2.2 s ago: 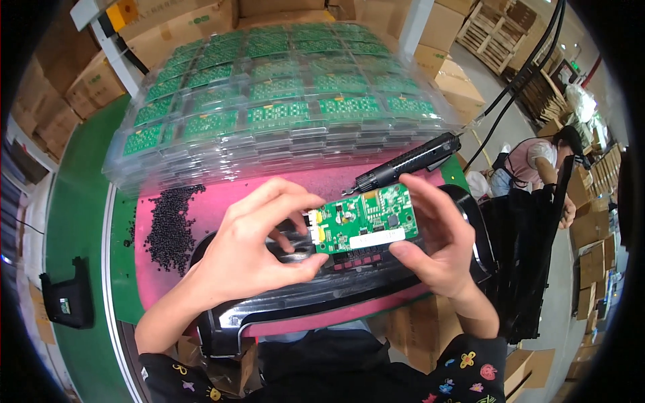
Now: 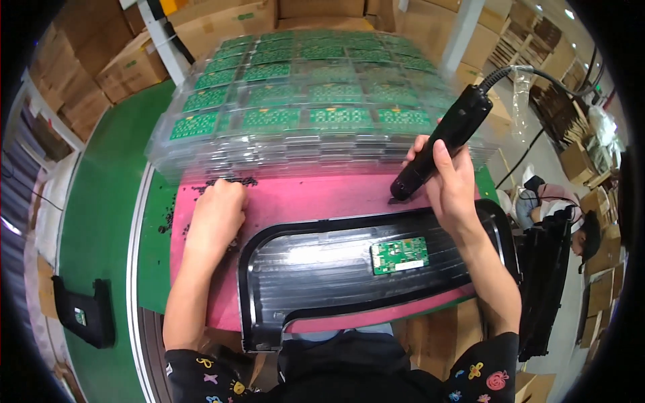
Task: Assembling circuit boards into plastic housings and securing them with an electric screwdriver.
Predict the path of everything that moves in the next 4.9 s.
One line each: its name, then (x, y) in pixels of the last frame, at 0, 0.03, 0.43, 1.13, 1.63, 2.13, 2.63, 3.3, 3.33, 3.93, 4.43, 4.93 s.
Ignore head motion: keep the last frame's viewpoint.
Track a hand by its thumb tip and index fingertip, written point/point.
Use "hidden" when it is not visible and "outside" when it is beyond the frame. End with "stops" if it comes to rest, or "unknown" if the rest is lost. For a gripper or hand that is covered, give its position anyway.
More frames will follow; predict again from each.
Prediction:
black electric screwdriver: (443, 141) (449, 142) (479, 190) (518, 277) (526, 252) (509, 216) (504, 207) (513, 258) (513, 258) (518, 246) (511, 242) (515, 256)
left hand: (235, 211)/(239, 204) (235, 211)/(239, 203) (369, 247)/(376, 239) (393, 272)/(397, 258) (387, 258)/(399, 245) (380, 271)/(376, 256) (369, 285)/(378, 266) (396, 281)/(395, 260) (397, 281)/(396, 261) (383, 251)/(379, 244) (375, 259)/(369, 248) (386, 273)/(386, 261)
right hand: (438, 140)/(434, 119) (449, 140)/(442, 120) (510, 182)/(488, 150) (570, 308)/(555, 241) (553, 281)/(533, 216) (503, 221)/(484, 194) (477, 217)/(465, 168) (564, 273)/(543, 221) (564, 273)/(544, 221) (524, 258)/(506, 222) (500, 254)/(484, 223) (546, 266)/(521, 216)

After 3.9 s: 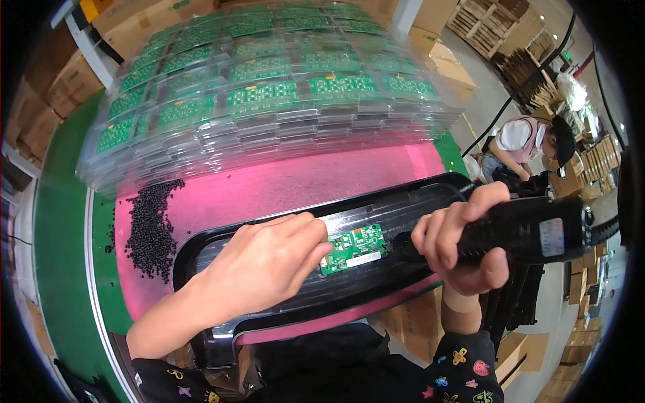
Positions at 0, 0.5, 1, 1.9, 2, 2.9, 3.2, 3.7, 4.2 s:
black electric screwdriver: (494, 234) (485, 229) (490, 248) (475, 239) (464, 222) (439, 198) (474, 264) (479, 278) (446, 260)
left hand: (322, 248)/(316, 240) (316, 256)/(308, 244) (330, 273)/(327, 259) (325, 255)/(319, 245) (314, 243)/(308, 237) (273, 188)/(267, 182) (317, 250)/(310, 240) (328, 285)/(328, 248) (254, 210)/(214, 195)
right hand: (504, 257)/(475, 205) (469, 250)/(447, 206) (534, 266)/(497, 199) (496, 298)/(441, 197) (446, 272)/(405, 183) (357, 237)/(361, 168) (504, 352)/(493, 229) (531, 345)/(511, 245) (407, 319)/(390, 239)

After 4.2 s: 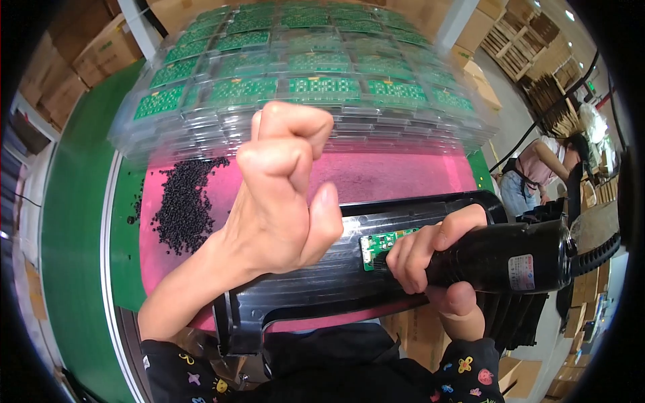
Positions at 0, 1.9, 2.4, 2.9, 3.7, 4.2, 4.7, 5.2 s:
black plastic housing: (348, 270) hidden (66, 251) (57, 292) stops
green circuit board: (383, 247) hidden (57, 273) (53, 301) stops
black electric screwdriver: (479, 259) (433, 158) stops
black plastic housing: hidden hidden hidden (543, 217) (356, 261) (353, 259) (358, 269) (358, 269)
green circuit board: hidden hidden hidden hidden (223, 37) (227, 13) (405, 173) (390, 266)
right hand: (468, 294)/(445, 231) (551, 267)/(566, 263) unknown

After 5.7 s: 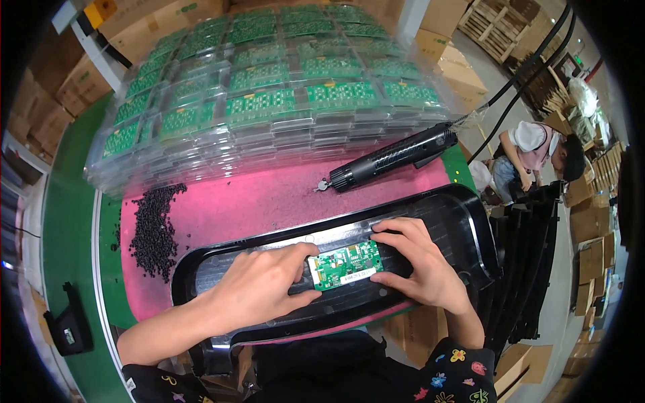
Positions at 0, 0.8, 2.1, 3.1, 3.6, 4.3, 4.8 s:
black electric screwdriver: (393, 158) (393, 158) (480, 330) (478, 254) (470, 222) (448, 212) (444, 313)
left hand: (312, 294)/(309, 253) (164, 211)/(159, 187) (326, 272)/(336, 264) (305, 262)/(306, 249) (319, 285)/(310, 273) (306, 293)/(312, 276) (320, 298)/(318, 279)
right hand: (377, 280)/(376, 237) (465, 169)/(479, 121) (579, 348)/(547, 285) (545, 295)/(476, 213) (508, 247)/(438, 195) (483, 233)/(424, 185) (547, 363)/(520, 290)

